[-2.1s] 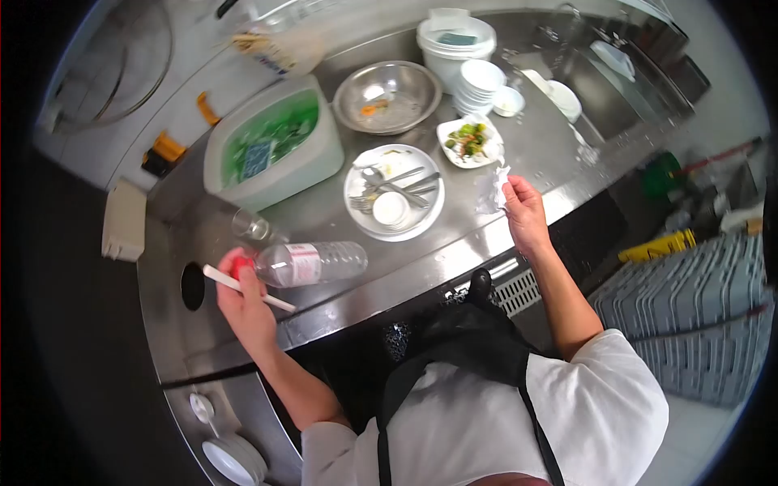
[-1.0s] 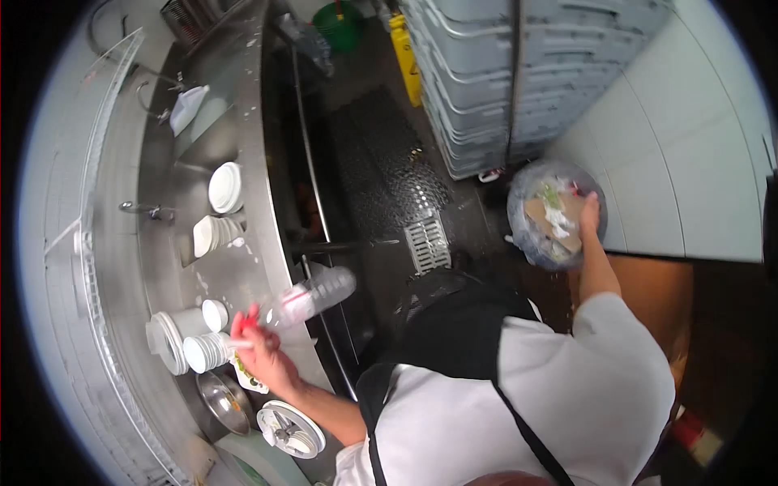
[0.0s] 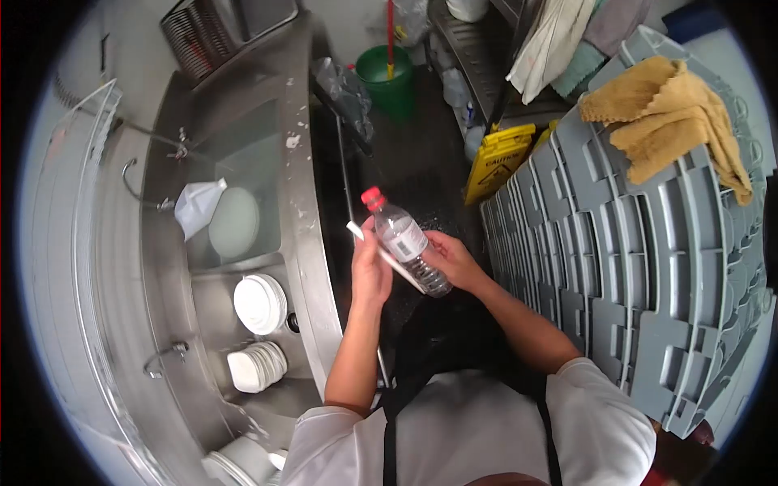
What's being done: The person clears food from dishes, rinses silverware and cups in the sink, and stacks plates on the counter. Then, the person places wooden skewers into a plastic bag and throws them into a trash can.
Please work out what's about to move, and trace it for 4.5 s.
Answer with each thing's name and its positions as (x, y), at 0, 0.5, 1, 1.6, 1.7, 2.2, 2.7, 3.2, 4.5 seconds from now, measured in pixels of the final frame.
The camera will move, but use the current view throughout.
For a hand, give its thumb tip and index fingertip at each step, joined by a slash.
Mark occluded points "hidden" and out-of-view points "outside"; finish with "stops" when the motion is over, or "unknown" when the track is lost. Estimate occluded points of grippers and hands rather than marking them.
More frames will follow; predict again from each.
clear plastic bottle with red cap: (407, 243) (465, 245) (510, 346) (610, 367) (604, 367) (546, 241) (426, 86) outside hidden
white paper-wrapped straw: (387, 258) (435, 248) (517, 303) (597, 358) stops
left hand: (361, 230)/(380, 214) (448, 216)/(464, 221) (454, 317)/(449, 315) (438, 361)/(439, 360) (435, 349)/(438, 347) (345, 236)/(347, 227) (261, 176)/(262, 173) (278, 50)/(278, 61) (285, 53)/(284, 60)
right hand: (421, 253)/(412, 239) (460, 253)/(464, 243) (517, 368)/(520, 343) (600, 384)/(619, 372) (593, 383)/(613, 370) (524, 337)/(542, 321) (422, 100)/(438, 89) outside outside

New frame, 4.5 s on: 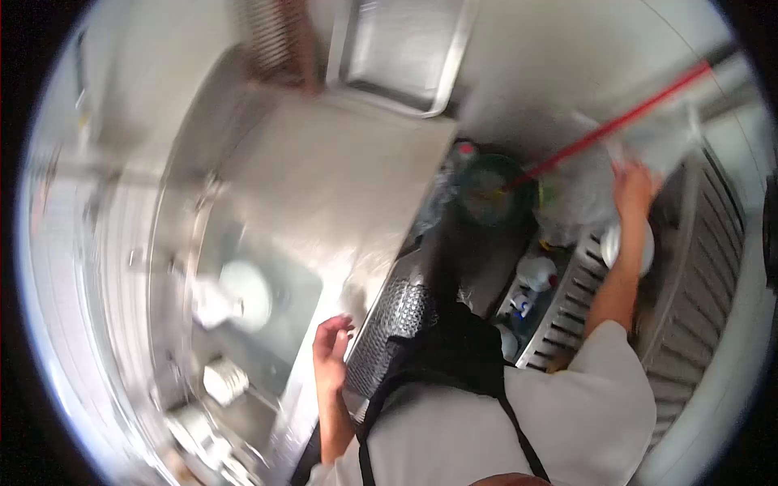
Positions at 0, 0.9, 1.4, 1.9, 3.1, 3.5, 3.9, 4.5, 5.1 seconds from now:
small square white dish: (236, 467) (236, 467) (236, 467) (235, 468) (199, 459) (204, 457) (204, 455) (199, 465) (216, 482)
left hand: (347, 330)/(344, 319) outside outside outside outside outside outside outside outside
right hand: (618, 168)/(626, 167) (262, 450)/(250, 439) (252, 475)/(249, 467) (242, 467)/(239, 463) (196, 458)/(191, 455) (204, 455)/(199, 453) (202, 456)/(199, 449) (195, 464)/(192, 463) (220, 482)/(223, 481)

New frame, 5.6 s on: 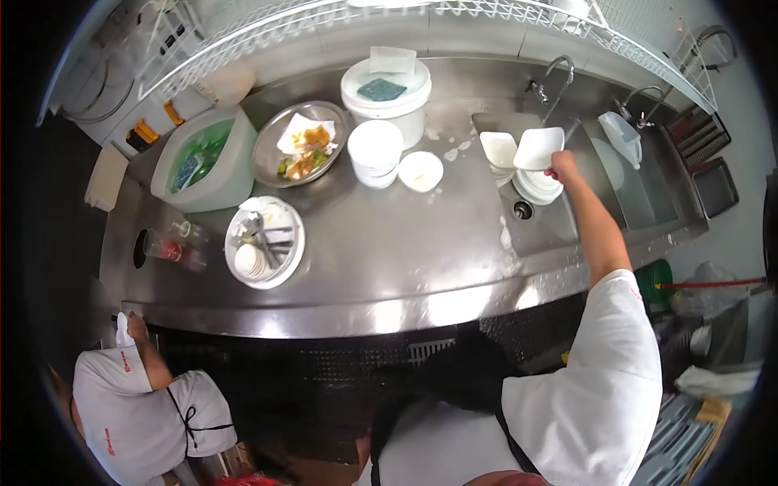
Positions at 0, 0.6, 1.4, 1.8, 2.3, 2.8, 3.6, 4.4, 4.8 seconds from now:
small square white dish: (539, 148) (502, 148) stops
stack of small white sauce cups: (250, 260) (250, 260) (250, 260) (252, 268) (258, 262) (260, 251) (256, 246) (354, 230) (364, 226)
bunch of metal silverware: (265, 238) (265, 238) (265, 238) (265, 238) (262, 239) (259, 228) (274, 220) (394, 223) (405, 228)
left hand: (370, 423)/(369, 427) (430, 417)/(426, 417) (382, 364)/(359, 366) (241, 244)/(229, 244) (239, 266)/(239, 257) (239, 254)/(241, 248) (264, 258)/(241, 228) (366, 237)/(361, 212) (359, 209)/(342, 183)
right hand: (554, 157)/(549, 159) (520, 150)/(525, 150) (558, 121)/(558, 118) (530, 202)/(526, 196) (263, 261)/(267, 234) (267, 250)/(261, 224) (271, 237)/(275, 236) (396, 246)/(402, 244) (411, 253)/(416, 248)

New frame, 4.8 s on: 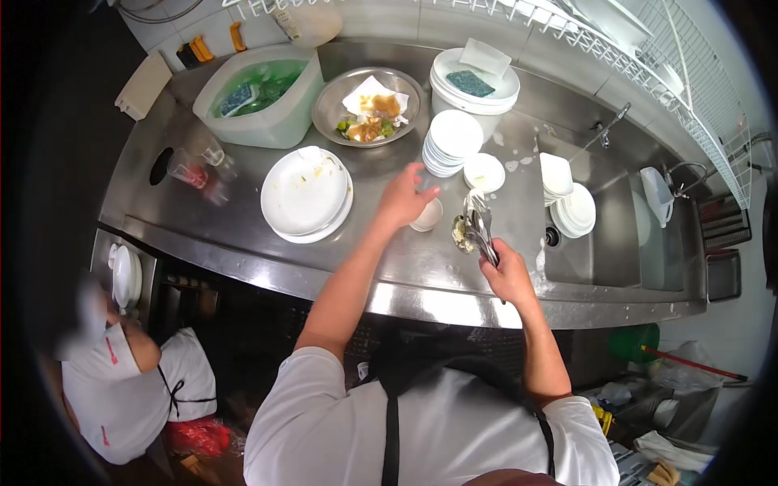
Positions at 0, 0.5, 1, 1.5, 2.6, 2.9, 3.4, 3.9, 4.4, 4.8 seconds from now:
bunch of metal silverware: (479, 233) (456, 235) (496, 224) (553, 234) (592, 204) (591, 226) (579, 238) (585, 235) (582, 231) (577, 229)
left hand: (436, 199)/(421, 166) (438, 199)/(445, 185) (395, 146)/(387, 134) (559, 227)/(562, 237) (596, 201)/(598, 206) (600, 228)/(599, 233) (586, 252)/(586, 252) (594, 234)/(591, 238) (587, 236)/(586, 240) (583, 235)/(583, 236)
right hand: (484, 261)/(488, 257) (464, 266)/(467, 262) (488, 254)/(494, 253) (568, 258)/(566, 248) (644, 157)/(648, 148) (589, 215)/(585, 215) (578, 224)/(584, 221) (588, 209)/(582, 208) (587, 212)/(582, 218) (621, 168)/(611, 168)

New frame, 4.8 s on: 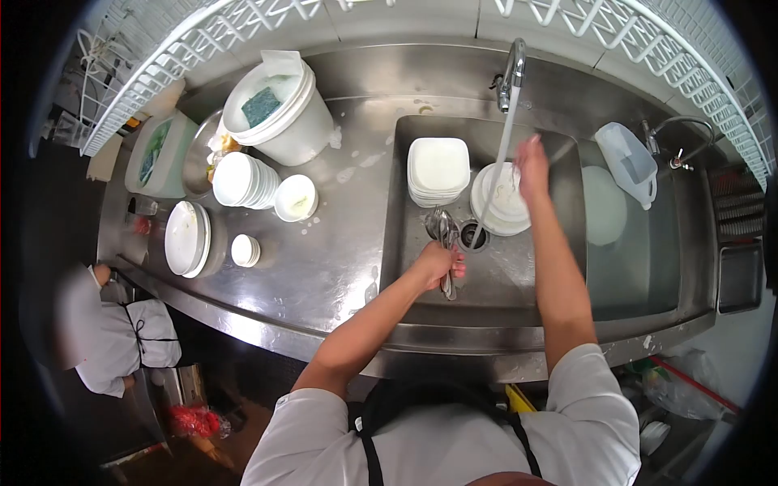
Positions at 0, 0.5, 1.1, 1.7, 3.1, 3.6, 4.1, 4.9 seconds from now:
bunch of metal silverware: (444, 243) (404, 245) (177, 258) (145, 171) hidden hidden hidden hidden
large shallow white bowl: (186, 238) (186, 238) (186, 238) (186, 238) (197, 232) (175, 229) (165, 197) (176, 258)
folded white napkin: hidden hidden hidden (119, 237) (119, 237) (119, 237) (187, 164) (242, 135)
left hand: (458, 250)/(459, 251) (426, 255)/(426, 249) (178, 253)/(181, 257) (148, 167)/(150, 165) (171, 243)/(171, 239) (153, 253)/(157, 240) (138, 207)/(148, 201) (142, 279)/(149, 265)
right hand: (532, 139)/(522, 140) (483, 200)/(488, 180) (474, 290)/(479, 280) (328, 321)/(347, 308) (188, 250)/(200, 244) (178, 222)/(182, 208) (164, 196)/(169, 173) (163, 256)/(174, 242)

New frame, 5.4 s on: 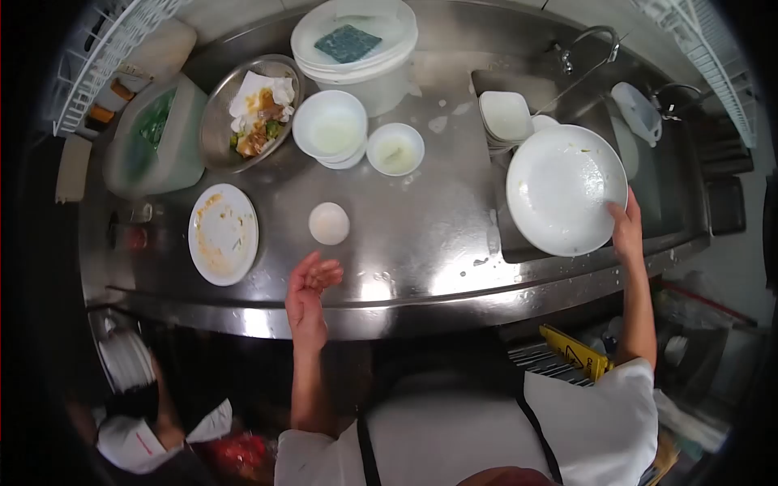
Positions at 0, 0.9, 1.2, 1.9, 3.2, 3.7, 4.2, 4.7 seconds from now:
large shallow white bowl: (566, 190) (510, 222) (510, 225) (502, 227) stops
round white plate with sauce smears: (224, 233) (224, 233) (213, 229) (196, 239) (182, 202) (178, 157) (193, 187) hidden
round white plate with orange sauce streak: hidden hidden hidden hidden hidden (167, 237) (187, 227) (234, 254)
left hand: (306, 292)/(317, 253) (321, 307)/(325, 300) (226, 260)/(234, 263) (204, 257)/(199, 253) (179, 231)/(175, 226) (160, 268)/(160, 265) (170, 256)/(171, 250) (208, 284)/(205, 271)
right hand: (611, 204)/(612, 179) (534, 216)/(527, 207) (534, 204)/(533, 195) (219, 285)/(204, 268) (210, 156)/(217, 144) (195, 133)/(202, 132) (219, 169)/(223, 169) (281, 213)/(278, 221)

